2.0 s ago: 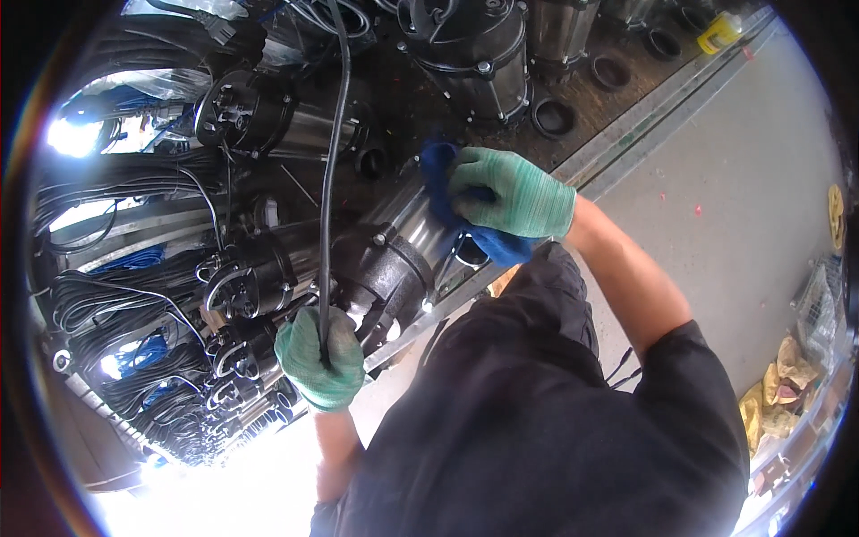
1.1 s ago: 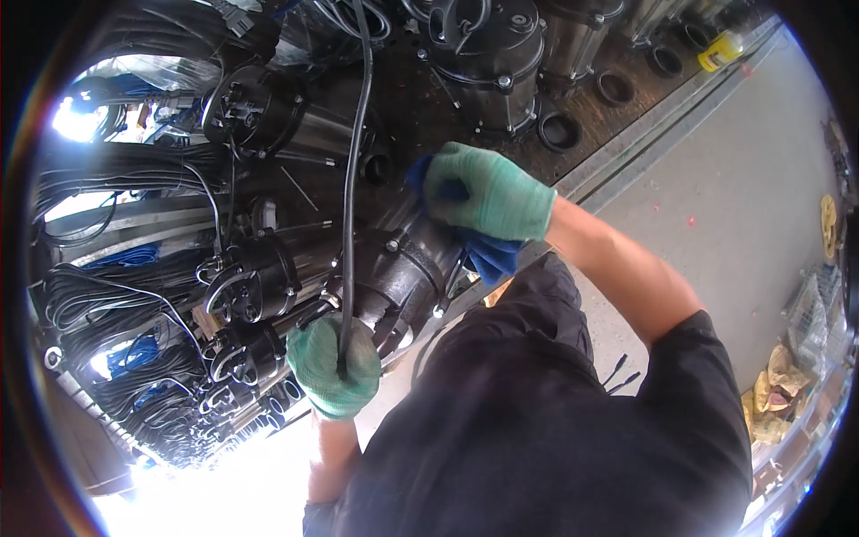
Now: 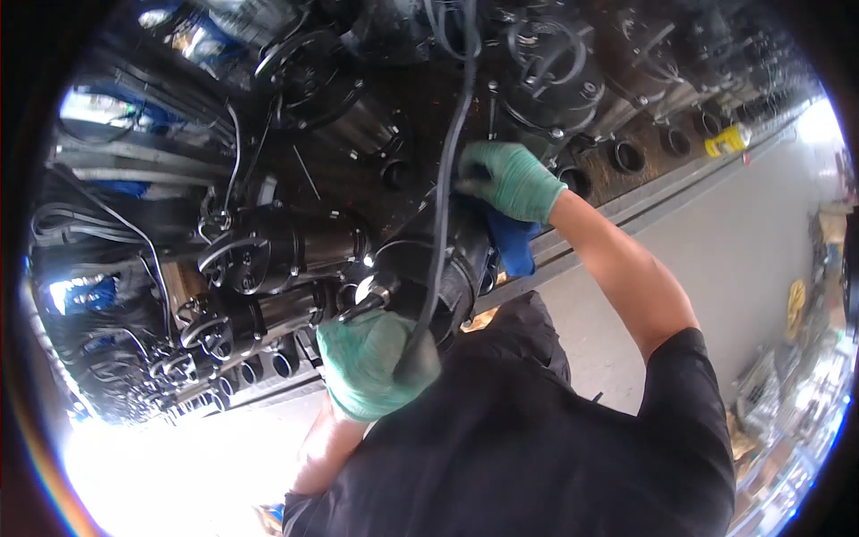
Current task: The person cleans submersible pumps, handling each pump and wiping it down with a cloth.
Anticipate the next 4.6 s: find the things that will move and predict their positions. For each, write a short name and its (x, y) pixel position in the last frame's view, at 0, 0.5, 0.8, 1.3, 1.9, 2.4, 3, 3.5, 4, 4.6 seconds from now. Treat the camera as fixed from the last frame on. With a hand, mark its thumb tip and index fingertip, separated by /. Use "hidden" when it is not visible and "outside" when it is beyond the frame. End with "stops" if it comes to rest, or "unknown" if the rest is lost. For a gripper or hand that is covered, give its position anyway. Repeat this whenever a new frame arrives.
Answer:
blue cloth: (510, 239) (510, 223) (448, 199) (386, 265) (422, 242) (448, 190) (514, 193) (529, 225) (490, 188) (485, 245)
black and steel submersible pump: (432, 275) (401, 263) (422, 274) (468, 276) (466, 259) (399, 283) (411, 265) (492, 227) (446, 259) (476, 216)
left hand: (408, 330)/(398, 345) (441, 348)/(423, 349) (484, 361)/(465, 360) (526, 355)/(533, 333) (530, 355)/(548, 336) (445, 352)/(432, 357) (410, 322)/(387, 349) (453, 220)/(426, 250) (386, 270)/(364, 289) (470, 139)/(440, 154)
right hand: (459, 194)/(461, 178) (447, 182)/(451, 178) (420, 202)/(430, 188) (398, 272)/(425, 282) (433, 239)/(431, 240) (440, 186)/(448, 183) (511, 218)/(515, 201) (523, 220)/(522, 198) (463, 216)/(452, 197) (497, 226)/(505, 190)

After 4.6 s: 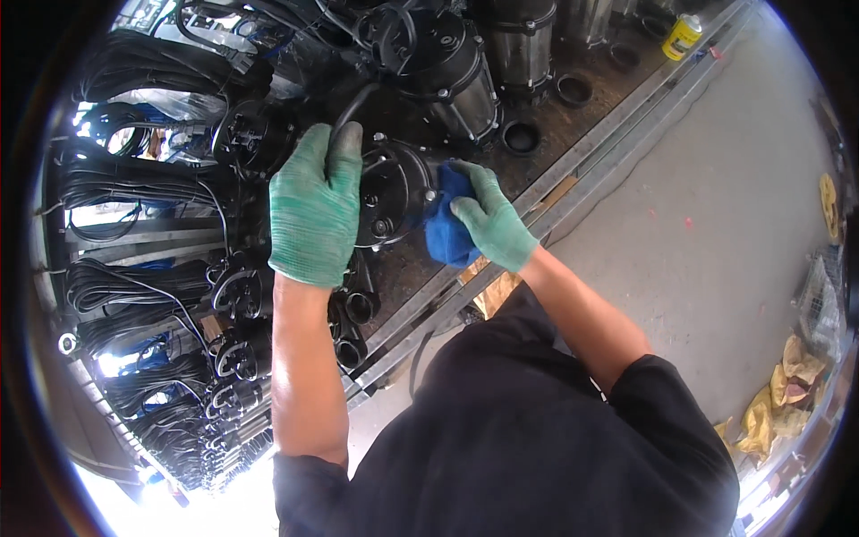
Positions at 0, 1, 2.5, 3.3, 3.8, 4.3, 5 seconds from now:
blue cloth: (448, 222) (444, 176) (366, 201) (439, 170) (449, 176) (341, 168) (330, 208)
black and steel submersible pump: (389, 195) (359, 163) (367, 139) (364, 161) (372, 166) (385, 233) (376, 258)
left hand: (351, 136)/(344, 157) (337, 95)/(344, 81) (342, 89)/(348, 81) (338, 88)/(341, 82) (358, 76)/(349, 80) (375, 224)/(363, 224) (347, 258)/(335, 254)
right hand: (451, 200)/(453, 166) (449, 159)/(447, 117) (388, 222)/(355, 198) (424, 197)/(447, 134) (421, 128)/(436, 100) (375, 214)/(346, 180) (350, 231)/(339, 214)

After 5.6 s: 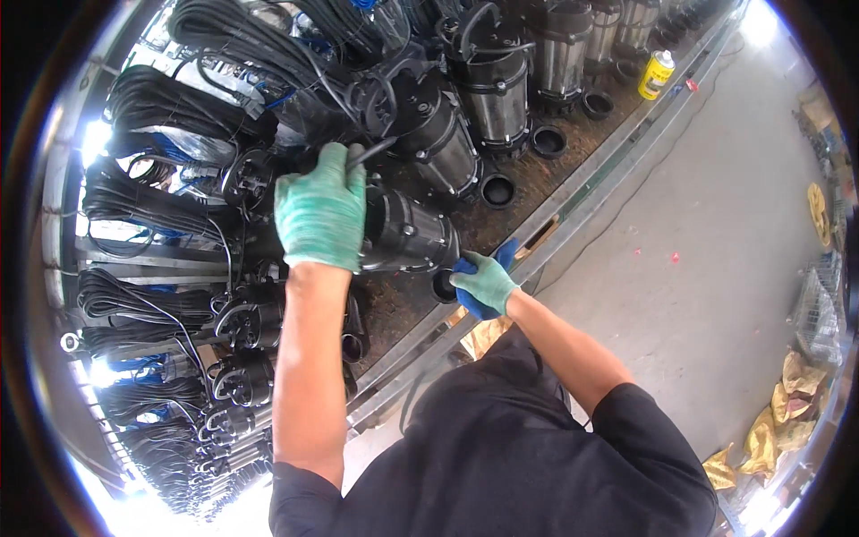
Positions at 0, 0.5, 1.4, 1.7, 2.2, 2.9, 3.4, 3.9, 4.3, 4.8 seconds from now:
blue cloth: (481, 285) (480, 247) (523, 203) (505, 196) (504, 192) (508, 187) (498, 190) (499, 178) (504, 177) (500, 196)
black and steel submersible pump: (392, 231) (369, 234) (350, 234) stops
black and steel submersible pump: (429, 132) (429, 132) (452, 157) (455, 156) (451, 156) (454, 152) (445, 152) (445, 151) (443, 150) (448, 158)
left hand: (359, 153)/(341, 168) (309, 184)/(300, 174) (450, 79)/(439, 64) (449, 78)/(440, 78) (436, 94)/(432, 84) (440, 90)/(434, 82) (431, 88)/(423, 86) (427, 88)/(421, 87) (431, 87)/(423, 85) (431, 83)/(417, 95)
right hand: (452, 278)/(459, 260) (472, 261)/(478, 227) (528, 225)/(530, 191) (505, 234)/(496, 215) (506, 223)/(499, 213) (506, 211)/(506, 201) (484, 197)/(494, 170) (486, 181)/(493, 164) (480, 228)/(481, 201) (499, 236)/(484, 223)

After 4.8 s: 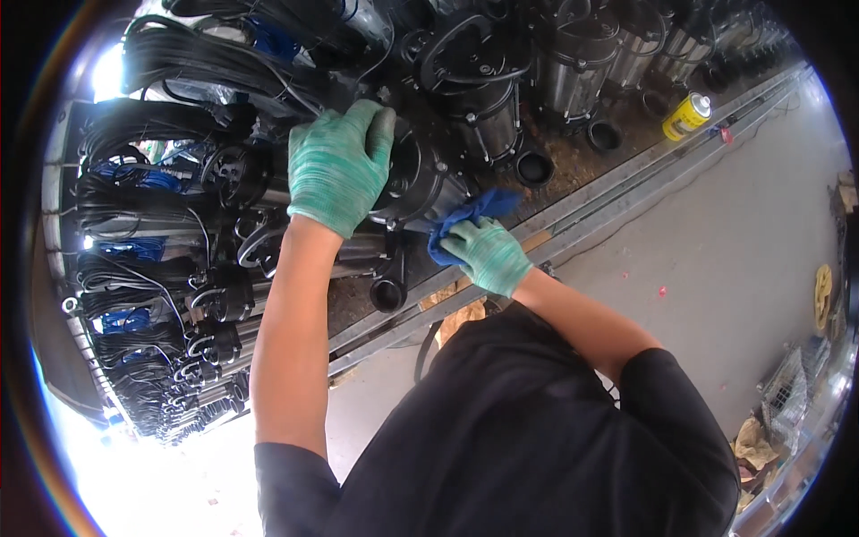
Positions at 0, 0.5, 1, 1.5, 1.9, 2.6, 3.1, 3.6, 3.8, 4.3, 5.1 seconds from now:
blue cloth: (467, 217) (481, 195) (475, 188) (431, 212) (419, 202) (443, 181) (444, 207) (444, 213) (453, 214) (439, 209) (445, 198)
black and steel submersible pump: (409, 181) (432, 215) (434, 237) (405, 260) (407, 265) (401, 260) (406, 264) (403, 264) (405, 259) (404, 260) (403, 249)
left hand: (388, 112)/(377, 119) (391, 204)/(376, 213) (409, 281)/(389, 278) (430, 309)/(403, 297) (438, 323)/(402, 304) (442, 326)/(399, 305) (438, 337)/(400, 315) (443, 322)/(401, 302) (441, 313)/(400, 301) (440, 314)/(400, 302) (446, 300)/(404, 286)
right hand: (457, 257)/(443, 242) (479, 240)/(477, 215) (470, 227)/(459, 198) (462, 240)/(439, 222) (446, 216)/(422, 204) (467, 234)/(440, 220) (459, 228)/(443, 211) (454, 216)/(431, 208) (450, 213)/(432, 202) (449, 230)/(430, 214) (461, 226)/(444, 217)

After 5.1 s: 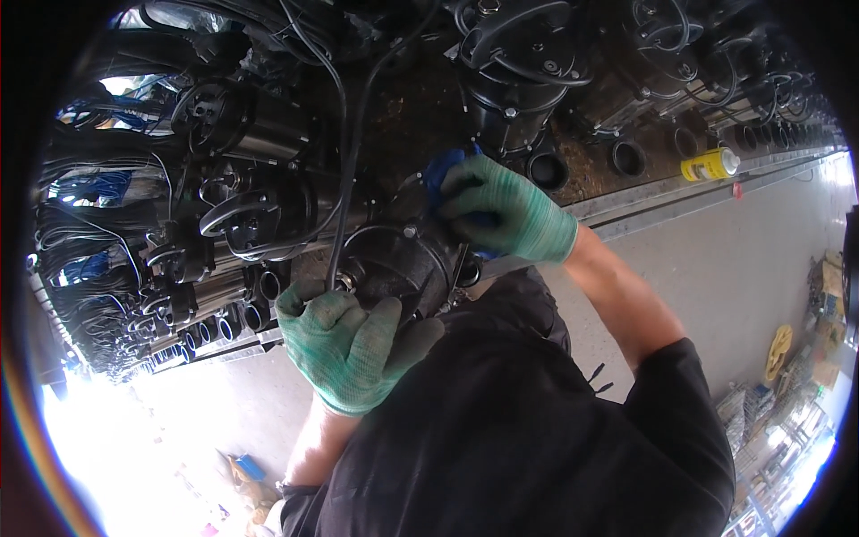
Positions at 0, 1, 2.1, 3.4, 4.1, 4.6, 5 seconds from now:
blue cloth: (454, 191) (465, 201) (420, 192) (427, 213) (486, 191) (530, 231) (492, 212)
black and steel submersible pump: (403, 255) (403, 262) (433, 260) (463, 263) (382, 266) (438, 172) (421, 163)
left hand: (441, 319)/(399, 303) (423, 333)/(392, 319) (516, 361)/(517, 346) (532, 369)/(543, 345) (428, 340)/(387, 329) (420, 104)/(398, 94) (434, 78)/(413, 65)
right hand: (464, 226)/(449, 213) (443, 197)/(441, 189) (415, 174)/(409, 177) (433, 204)/(441, 198) (492, 194)/(491, 170) (535, 222)/(529, 208) (491, 234)/(492, 227)

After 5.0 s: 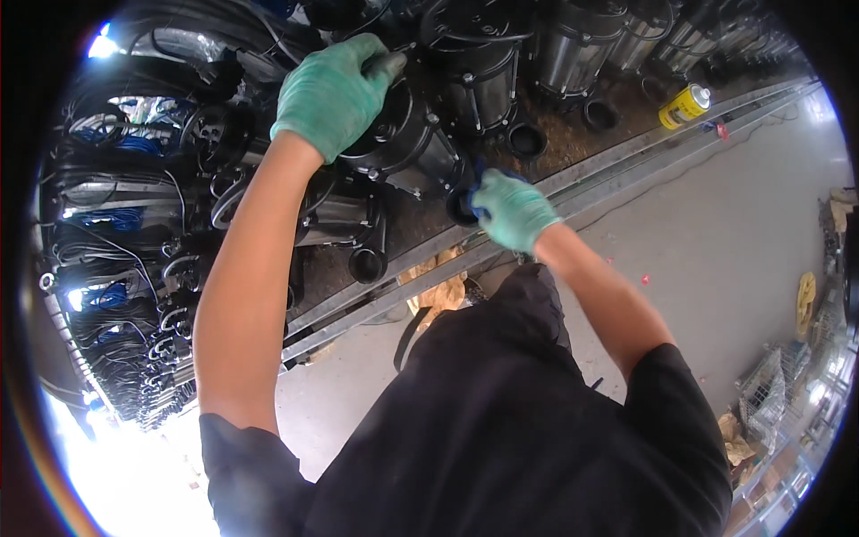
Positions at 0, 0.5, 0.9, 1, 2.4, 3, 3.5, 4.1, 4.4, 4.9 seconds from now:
blue cloth: (483, 188) (454, 198) (462, 207) (459, 210) (427, 63) (468, 68) (484, 139) (472, 154) (493, 139) (415, 112)
black and steel submersible pump: (400, 137) (391, 145) (400, 142) (392, 144) (400, 158) (388, 146) (386, 131) (398, 134) (403, 136) (391, 159)
left hand: (397, 61)/(379, 58) (409, 48)/(396, 51) (414, 41)/(405, 36) (407, 42)/(406, 38) (384, 46)/(387, 42) (376, 52)/(385, 44) (367, 61)/(365, 53) (381, 69)/(389, 61) (358, 87)/(371, 64) (358, 89)/(380, 60)
right hand: (486, 209)/(485, 203) (430, 267)/(422, 255) (418, 221)/(406, 206) (425, 226)/(416, 210) (366, 142)/(390, 103) (386, 120)/(400, 82) (465, 85)/(470, 52) (450, 115)/(451, 95) (471, 142)/(484, 95) (381, 172)/(358, 142)

